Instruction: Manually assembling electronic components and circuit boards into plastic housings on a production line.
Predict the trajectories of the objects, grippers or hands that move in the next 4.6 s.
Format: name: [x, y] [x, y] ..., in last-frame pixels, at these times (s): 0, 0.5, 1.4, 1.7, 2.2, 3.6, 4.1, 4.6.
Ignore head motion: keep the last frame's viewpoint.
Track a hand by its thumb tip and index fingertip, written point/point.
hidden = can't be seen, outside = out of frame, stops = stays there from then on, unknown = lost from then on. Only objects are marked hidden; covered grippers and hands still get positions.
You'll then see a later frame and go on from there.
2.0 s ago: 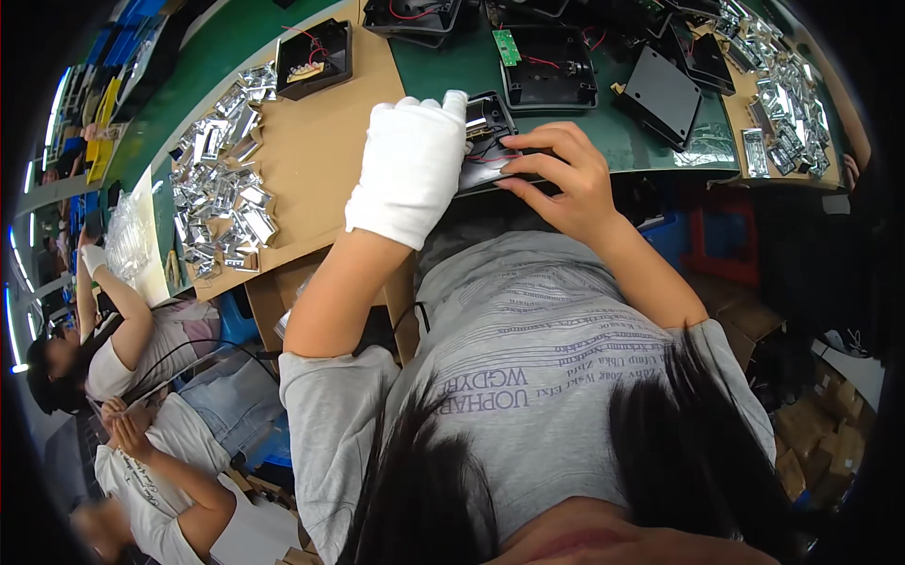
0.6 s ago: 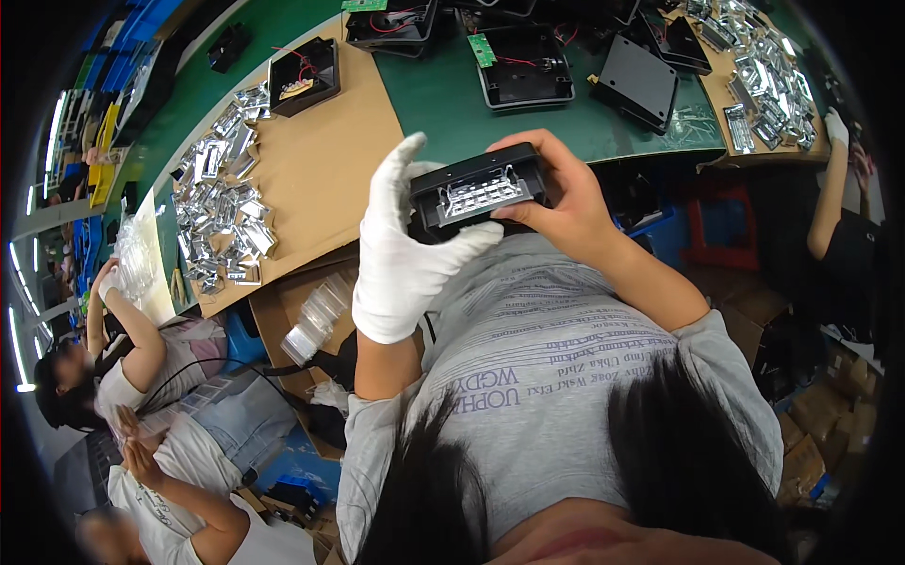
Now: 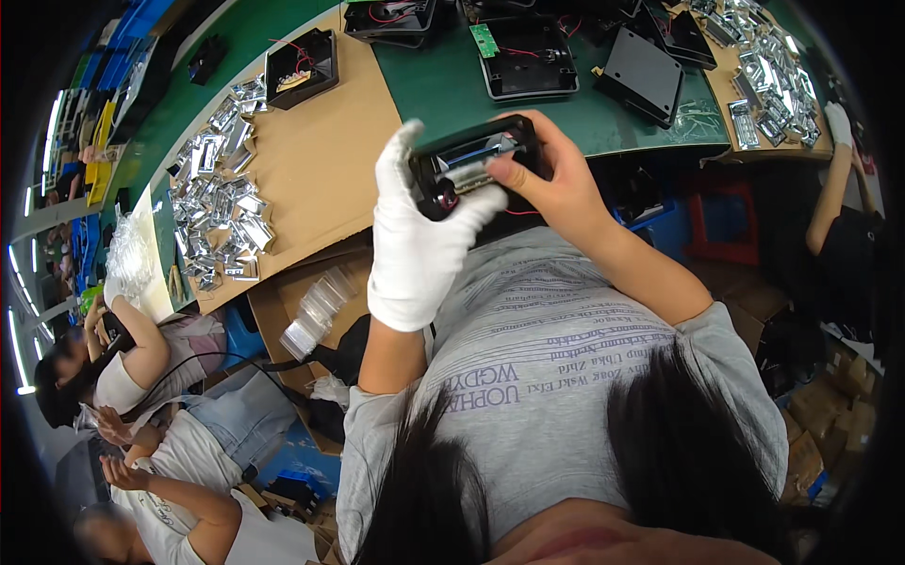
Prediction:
black plastic housing with chrome reflector: [477, 167] [488, 190] [490, 199] [481, 185] [485, 189] [179, 75] stops
black plastic housing with green circuit board: hidden hidden hidden hidden outside [272, 9] [453, 151] [522, 195]
black plastic housing with tan LED board: [301, 68] [301, 68] [301, 68] [301, 68] [301, 68] [301, 68] [301, 68] [313, 85]
left hand: [487, 202]/[436, 138] [484, 204]/[432, 130] [494, 206]/[442, 139] [486, 190]/[429, 132] [473, 214]/[440, 160] [259, 31]/[256, 15] [411, 222]/[422, 185] [304, 127]/[312, 93]
right hand: [483, 183]/[488, 122] [501, 180]/[470, 135] [500, 190]/[457, 154] [496, 182]/[455, 124] [483, 226]/[469, 130] [511, 188]/[483, 183] [498, 176]/[473, 115] [516, 169]/[492, 150]

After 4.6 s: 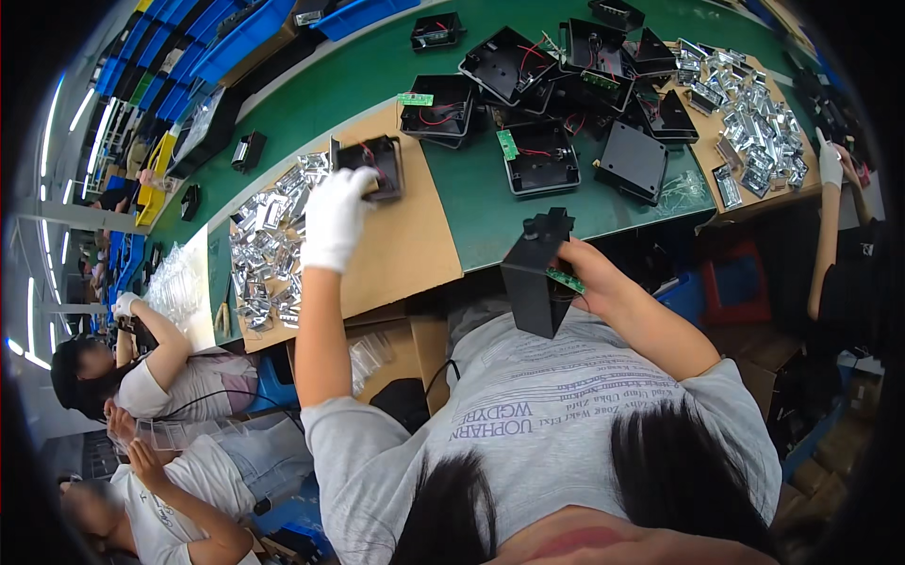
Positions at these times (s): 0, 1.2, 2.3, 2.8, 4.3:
black plastic housing with green circuit board: [539, 273] [669, 485] hidden hidden hidden
black plastic housing with green circuit board: [617, 13] hidden [519, 25] [376, 113] [479, 241]
left hand: [361, 204]/[370, 176] [525, 305]/[534, 270] [477, 25]/[487, 19] [392, 156]/[386, 146] [458, 244]/[447, 212]
right hand: [534, 251]/[516, 235] [671, 449]/[672, 445] [580, 293]/[572, 288] [569, 307]/[558, 307] [494, 225]/[494, 217]

